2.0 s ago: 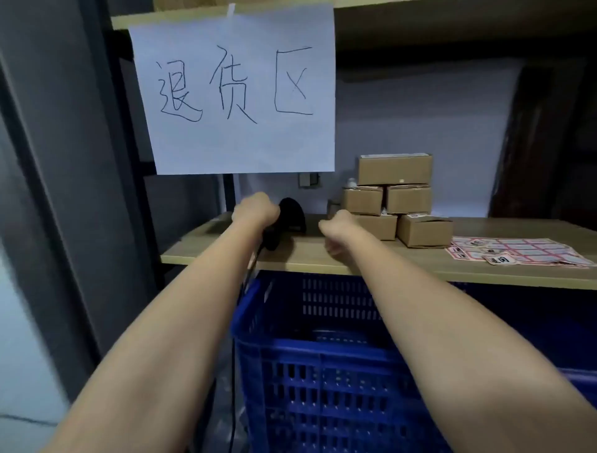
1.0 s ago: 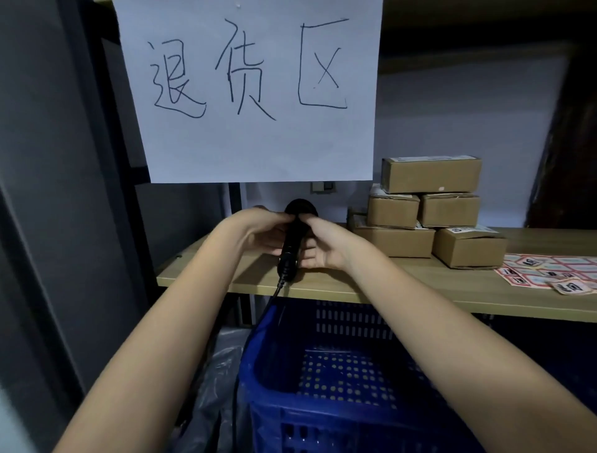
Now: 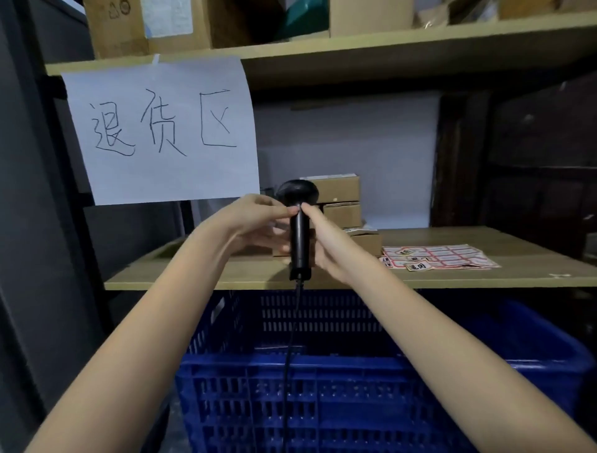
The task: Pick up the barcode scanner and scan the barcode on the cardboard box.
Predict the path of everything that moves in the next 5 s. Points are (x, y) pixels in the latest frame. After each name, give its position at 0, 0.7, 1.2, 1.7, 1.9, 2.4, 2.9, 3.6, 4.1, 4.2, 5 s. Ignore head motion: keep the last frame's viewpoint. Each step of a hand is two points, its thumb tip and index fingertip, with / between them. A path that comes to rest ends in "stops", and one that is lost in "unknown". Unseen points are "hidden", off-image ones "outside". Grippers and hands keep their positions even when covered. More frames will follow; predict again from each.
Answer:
black barcode scanner: (299, 224) (346, 202) (365, 197) (369, 200) (390, 204) (451, 219) (425, 245) (408, 245) (402, 249) (402, 249) (395, 253)
cardboard box with shipping label: (334, 189) (334, 189) (334, 189) (326, 184) (338, 180) (350, 205) (341, 197) (341, 200) (339, 205) (338, 207) (331, 258)
left hand: (301, 212)/(297, 217) (323, 181)/(315, 175) (319, 182)/(301, 160) (321, 194)/(299, 165) (326, 194)/(309, 151) (335, 235)/(327, 166) (331, 225)/(307, 163) (331, 224)/(309, 167) (328, 228)/(306, 173) (327, 231)/(307, 175) (315, 270)/(306, 244)
right hand: (299, 203)/(286, 212) (328, 204)/(333, 203) (347, 203)/(349, 201) (344, 198)/(349, 200) (366, 198)/(375, 207) (427, 231)/(433, 235) (397, 256)/(410, 261) (382, 257)/(398, 268) (376, 257)/(386, 268) (377, 257)/(386, 267) (370, 266)/(378, 271)

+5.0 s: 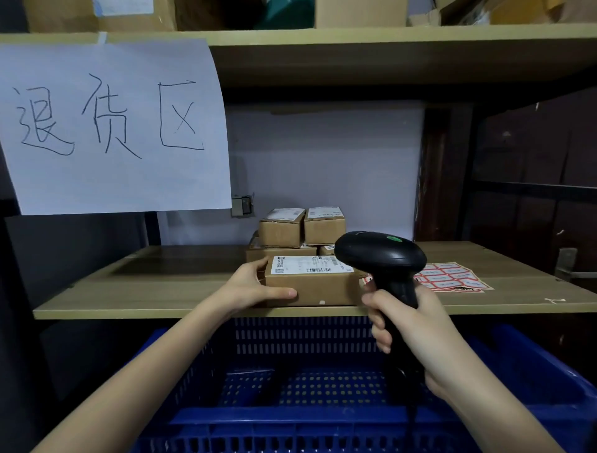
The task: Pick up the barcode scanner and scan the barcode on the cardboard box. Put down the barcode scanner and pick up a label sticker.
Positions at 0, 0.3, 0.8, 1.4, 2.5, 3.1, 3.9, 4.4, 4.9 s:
black barcode scanner: (392, 283) (335, 276) (226, 267) (177, 246) (189, 260) (194, 260) stops
cardboard box with shipping label: (313, 280) (305, 280) (305, 280) (305, 280) (305, 280) (305, 280) (331, 281) (301, 284) (302, 291)
left hand: (295, 295)/(285, 262) (270, 262)/(255, 245) (204, 268)/(216, 283) (170, 239)/(181, 251) (180, 249)/(188, 266) (214, 256)/(212, 234) (339, 284)/(326, 254) (343, 297)/(321, 273) (284, 299)/(291, 279)
right hand: (361, 298)/(372, 305) (325, 267)/(315, 281) (218, 242)/(213, 252) (176, 243)/(179, 250) (192, 253)/(195, 258) (259, 230)/(256, 222) (349, 266)/(340, 264) (347, 286)/(337, 277) (323, 295)/(317, 283)

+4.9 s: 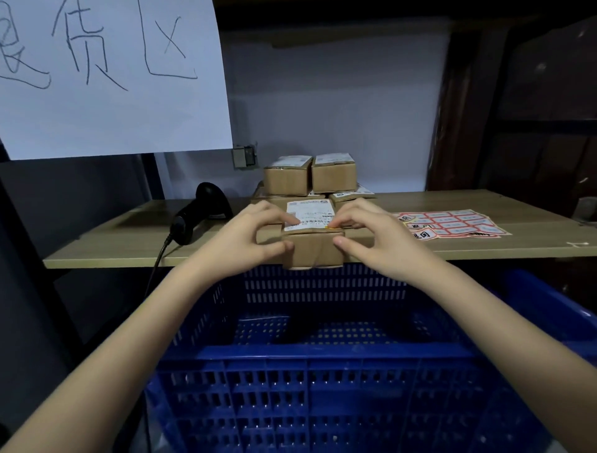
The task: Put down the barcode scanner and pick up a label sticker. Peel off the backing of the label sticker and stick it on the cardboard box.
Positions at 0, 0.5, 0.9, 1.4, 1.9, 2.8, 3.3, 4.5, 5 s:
red-bordered label sticker: (424, 234) (424, 234) (424, 234) (420, 237) (347, 244) (316, 233) (329, 242) hidden (306, 253)
left hand: (292, 244)/(299, 225) (290, 240)/(297, 214) (298, 225)/(303, 212) (314, 246)/(320, 241) (339, 246)/(342, 258) (327, 242)/(322, 236) (335, 248)/(335, 244) (305, 239)/(307, 244) (317, 255)/(316, 249)
right hand: (333, 239)/(327, 228) (357, 225)/(348, 216) (430, 227)/(443, 232) (426, 227)/(432, 230) (357, 238)/(360, 237) (334, 247)/(325, 244) (341, 247)/(325, 250) (383, 232)/(387, 249) (322, 249)/(318, 267)

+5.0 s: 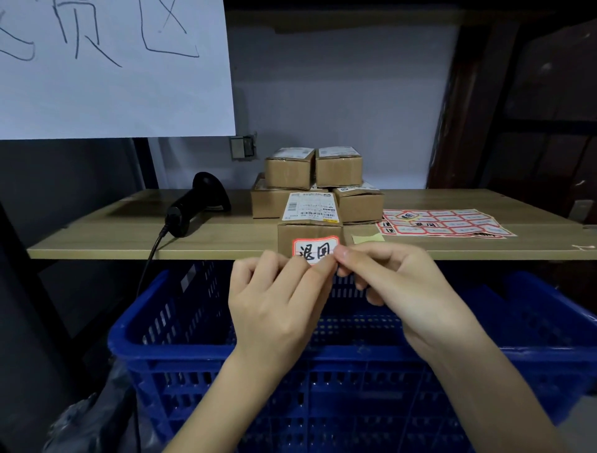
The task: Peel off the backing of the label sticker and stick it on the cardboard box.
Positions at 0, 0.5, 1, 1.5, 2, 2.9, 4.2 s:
red-bordered label sticker: (315, 250) (318, 246) (313, 238) stops
left hand: (326, 252)/(325, 246) (301, 240)/(301, 248) (299, 237)/(294, 243) (301, 240)/(295, 248) (302, 241)/(296, 247) (304, 236)/(291, 231) (305, 229)/(286, 214)
right hand: (332, 247)/(328, 266) (330, 246)/(324, 251) (324, 236)/(322, 248) (324, 234)/(326, 247) (324, 238)/(331, 248) (316, 236)/(336, 229) (324, 228)/(325, 212)

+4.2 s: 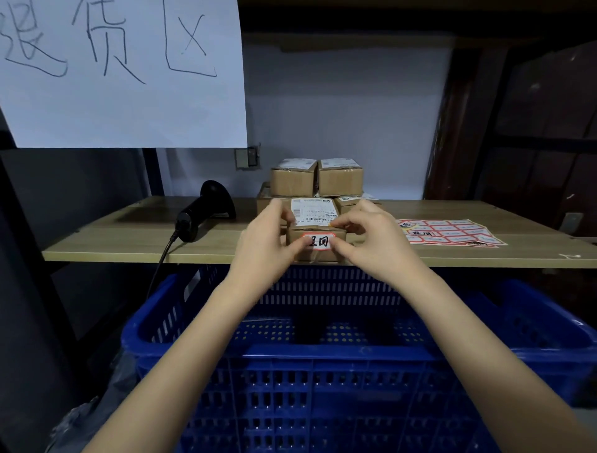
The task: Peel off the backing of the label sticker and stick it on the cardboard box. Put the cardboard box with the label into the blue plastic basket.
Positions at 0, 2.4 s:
cardboard box with shipping label: (314, 228) (458, 315)
red-bordered label sticker: (319, 241) (467, 347)
left hand: (310, 235)/(292, 221) (445, 321)/(422, 322)
right hand: (328, 235)/(329, 220) (484, 325)/(476, 313)

